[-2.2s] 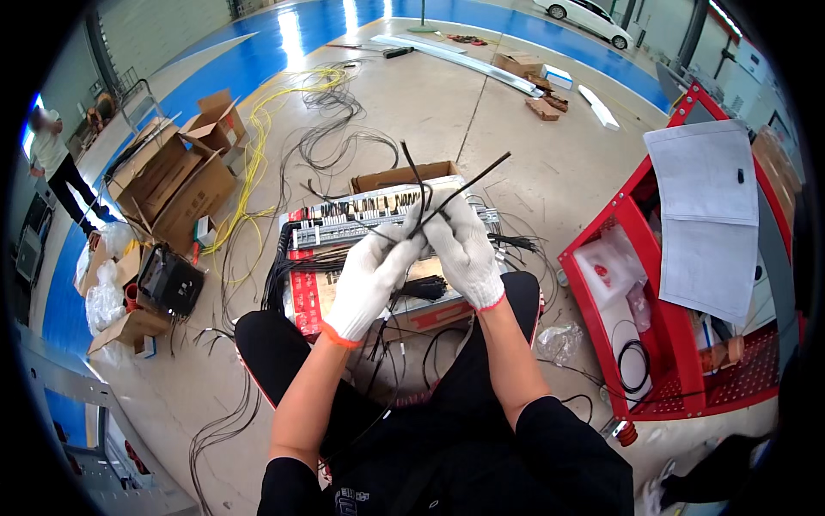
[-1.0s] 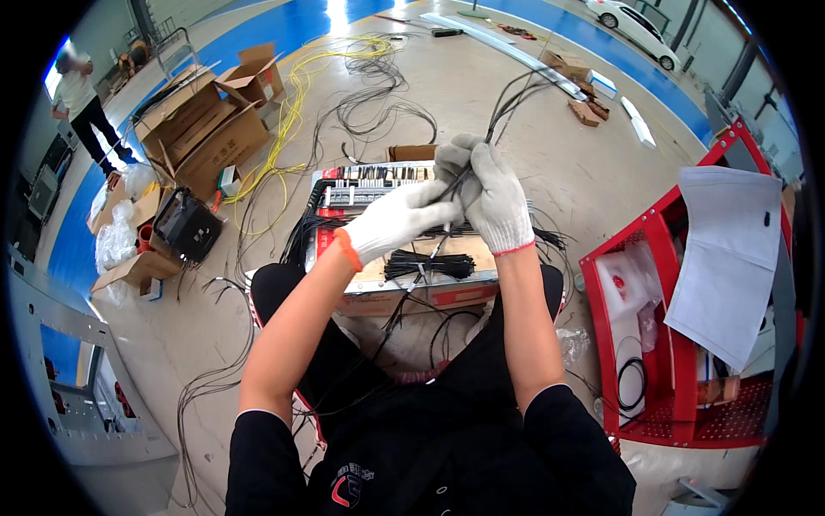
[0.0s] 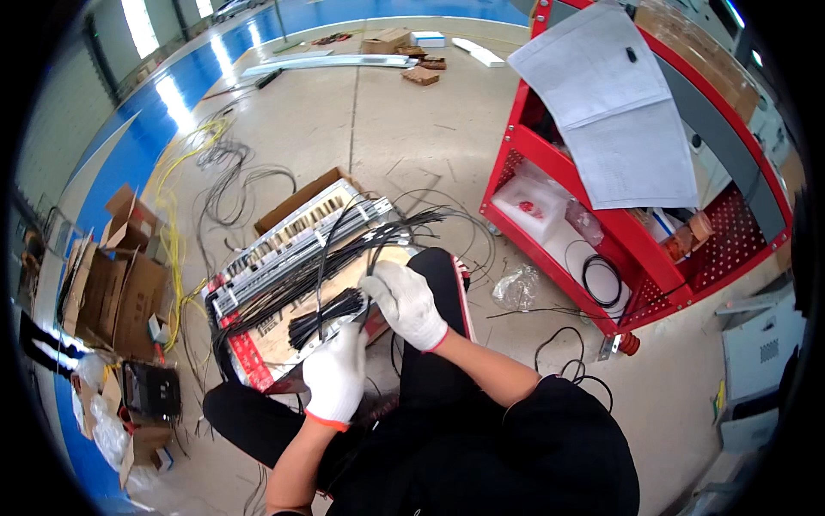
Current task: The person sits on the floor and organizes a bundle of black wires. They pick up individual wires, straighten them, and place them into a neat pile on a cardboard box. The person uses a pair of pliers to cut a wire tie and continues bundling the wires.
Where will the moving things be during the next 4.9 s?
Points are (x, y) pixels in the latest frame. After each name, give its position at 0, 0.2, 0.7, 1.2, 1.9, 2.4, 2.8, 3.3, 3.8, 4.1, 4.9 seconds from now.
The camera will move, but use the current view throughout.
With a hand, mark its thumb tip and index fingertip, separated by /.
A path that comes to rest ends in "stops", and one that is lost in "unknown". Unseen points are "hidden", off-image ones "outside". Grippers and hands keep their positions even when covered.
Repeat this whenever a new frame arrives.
thin bundle of black wires with white labels: (362, 316) (314, 336) (368, 323) (362, 323) (441, 339) (448, 336) (441, 322) stops
white paper wiring diagram: (616, 111) (616, 111) (589, 91) (560, 62) (602, 117) (618, 125) (579, 99) (535, 86) (572, 101) (584, 106) (602, 105)
left hand: (361, 339)/(352, 335) (315, 348)/(323, 346) (370, 331)/(377, 340) (371, 345)/(366, 332) (435, 351)/(433, 357) (442, 350)/(443, 355) (431, 342)/(435, 350) (430, 342)/(432, 352) (434, 343)/(435, 354) (437, 342)/(438, 354) (432, 336)/(438, 334)
right hand: (370, 289)/(370, 281) (532, 191)/(540, 185) (564, 171)/(563, 178) (526, 124)/(530, 116) (611, 147)/(617, 136) (614, 159)/(620, 149) (558, 122)/(569, 114) (520, 79)/(531, 70) (607, 139)/(618, 137) (613, 152)/(622, 149) (648, 147)/(657, 147)

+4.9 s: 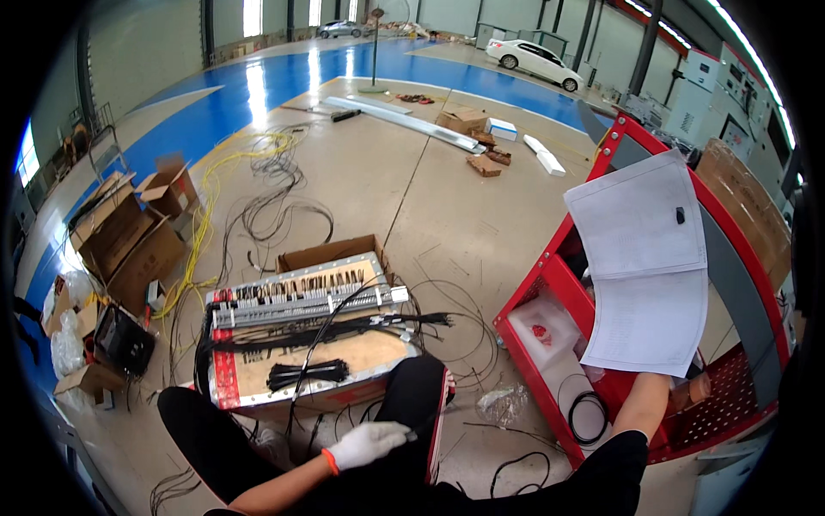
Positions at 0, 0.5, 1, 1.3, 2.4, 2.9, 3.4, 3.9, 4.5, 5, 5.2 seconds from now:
thin bundle of black wires with white labels: (419, 430) (298, 381) (269, 391) (260, 404) (269, 408) (246, 399) (278, 391) (350, 337) (368, 281) (292, 503) (279, 496)
teal-handled pliers: hidden (653, 407) (340, 446) (280, 422) (297, 452) (354, 356) (363, 361) stops
white paper wiring diagram: (648, 268) (598, 323) stops
left hand: (404, 437)/(411, 436) (300, 393)/(321, 389) (270, 401)/(284, 391) (261, 413)/(276, 414) (264, 416)/(277, 407) (245, 405)/(264, 403) (272, 401)/(289, 407) (244, 397)/(238, 375) (276, 478)/(289, 460) outside/(242, 508) outside/(238, 512)
right hand: (680, 312)/(688, 312) (692, 389)/(699, 384) (383, 419)/(354, 433) (302, 433)/(286, 419) (304, 445)/(299, 450) (359, 372)/(368, 357) (273, 377)/(267, 383) (378, 280)/(359, 303) (402, 228)/(392, 223) (343, 473)/(345, 481) (328, 492)/(317, 482)

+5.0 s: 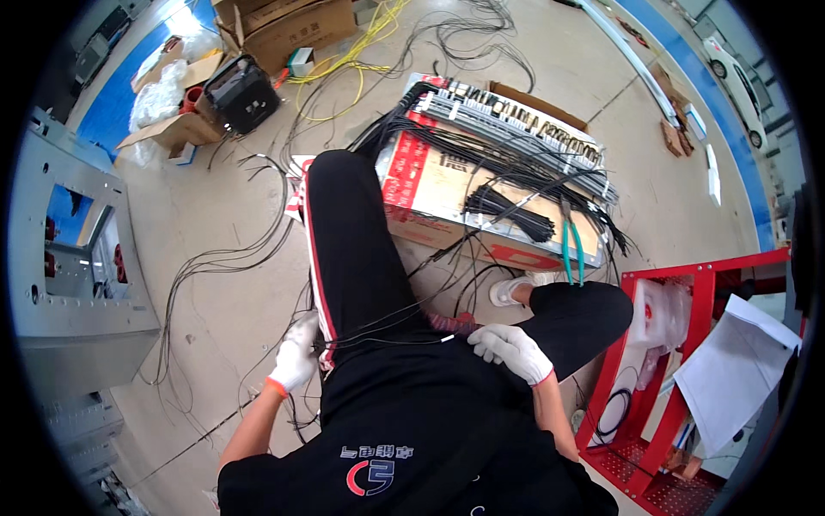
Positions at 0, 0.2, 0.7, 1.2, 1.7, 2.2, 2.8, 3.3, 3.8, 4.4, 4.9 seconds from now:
thin bundle of black wires with white labels: (393, 342) (387, 329) (431, 307) (395, 305) (381, 294) (417, 284) (415, 268) (405, 205) (394, 175) (446, 201) (454, 221)
single black cable tie: hidden hidden hidden hidden hidden hidden hidden hidden (480, 167) (461, 226) (452, 223)
left hand: (307, 348)/(318, 322) (306, 339)/(311, 327) (298, 343)/(298, 336) (268, 398)/(261, 392) (266, 405)/(259, 399) (258, 391)/(259, 382) (429, 216)/(440, 241) (389, 175)/(426, 183) (388, 171)/(403, 188) (441, 204)/(449, 211) (439, 228)/(440, 217)
right hand: (485, 337)/(474, 344) (461, 351)/(449, 333) (520, 259)/(488, 266) (449, 268)/(424, 277) (432, 254)/(409, 268) (430, 257)/(409, 282) (404, 300)/(395, 323) (457, 207)/(464, 198) (481, 160)/(480, 157) (494, 245)/(493, 243) (460, 222)/(457, 207)

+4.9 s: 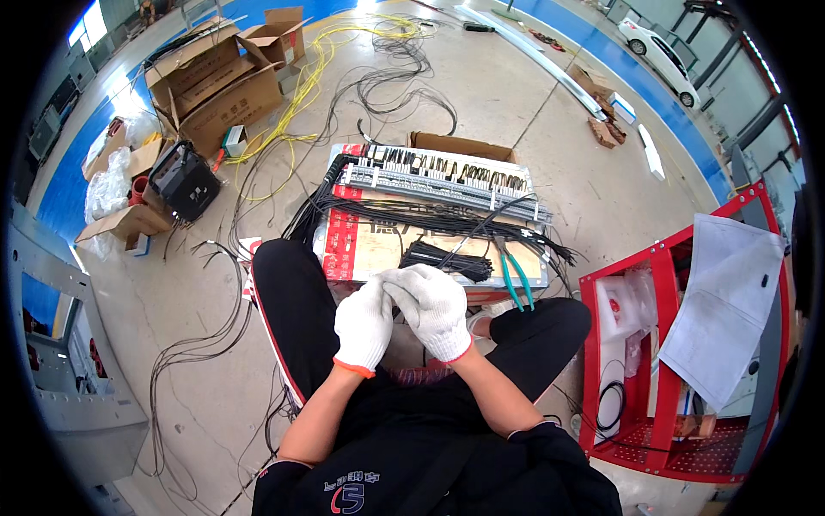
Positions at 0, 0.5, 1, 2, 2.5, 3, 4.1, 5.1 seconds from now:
thin bundle of black wires with white labels: (392, 286) (392, 289) (395, 292) (383, 333) (464, 323) (308, 383) (319, 361) (483, 419)
left hand: (381, 295)/(380, 284) (385, 303)/(388, 284) (394, 308)/(395, 301) (391, 345)/(376, 289) (284, 327)/(290, 304) (225, 241)/(242, 209) (189, 255)/(206, 235) (435, 446)/(463, 450)
right hand: (396, 289)/(390, 275) (397, 297)/(397, 285) (398, 293)/(395, 300) (394, 336)/(396, 328) (650, 318)/(652, 311) (539, 349)/(535, 318) (399, 388)/(383, 383) (515, 442)/(491, 426)

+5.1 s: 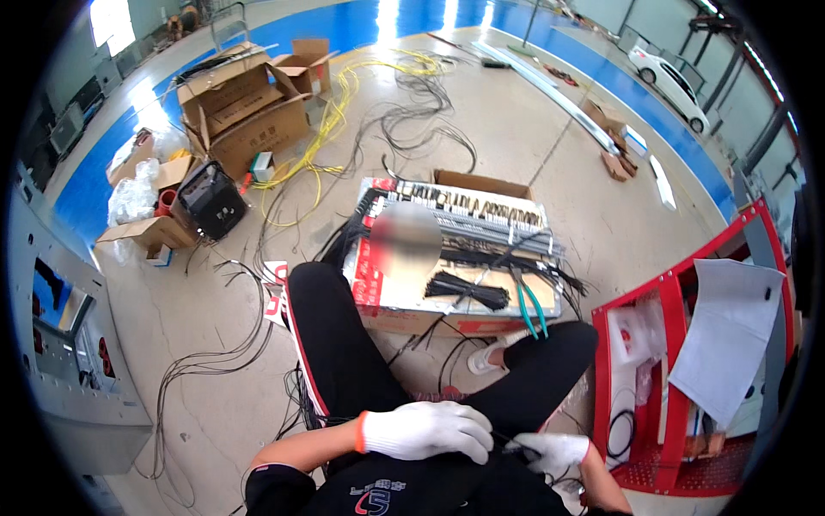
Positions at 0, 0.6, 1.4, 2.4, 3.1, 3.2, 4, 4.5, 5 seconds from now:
thin bundle of black wires with white labels: (500, 437) hidden hidden (568, 335) (397, 408) (390, 410) hidden hidden hidden
thick black wire harness: (451, 255) (451, 255) (451, 255) (451, 255) (451, 255) (451, 255) (419, 243) (397, 236) (401, 244)
left hand: (458, 453)/(483, 458) outside (378, 433)/(370, 439) (419, 331)/(425, 365) (233, 248)/(242, 247) (293, 256)/(299, 256) (364, 237)/(363, 234) (362, 222)/(366, 216) (373, 222)/(372, 222)
right hand: (526, 466)/(505, 450) (447, 410)/(436, 386) (448, 421)/(439, 401) (580, 336)/(566, 345) (543, 414)/(535, 406) (507, 392)/(495, 375) (424, 275)/(415, 271) (411, 232)/(409, 239) (418, 237)/(421, 252)

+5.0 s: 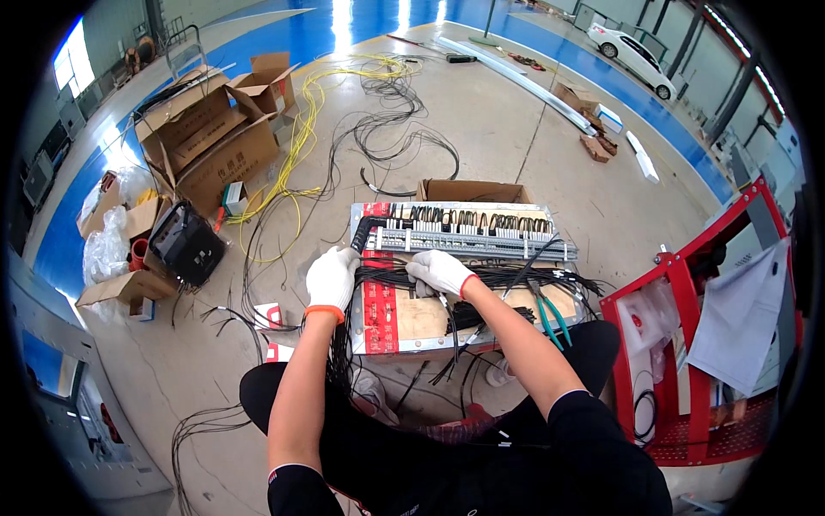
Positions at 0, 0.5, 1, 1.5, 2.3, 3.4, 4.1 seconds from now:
thick black wire harness: (391, 276) (390, 276) (388, 275) (412, 273) (423, 277) stops
left hand: (356, 261)/(353, 259) (357, 261)/(354, 259) (357, 259)/(353, 259) (347, 290)/(362, 262) (450, 352)/(450, 307) outside (293, 254)/(282, 235)
right hand: (410, 268)/(416, 282) (410, 267)/(416, 279) (411, 267)/(417, 280) (425, 301)/(420, 300) (481, 322)/(470, 314) (470, 373)/(457, 375) (468, 355)/(455, 355)

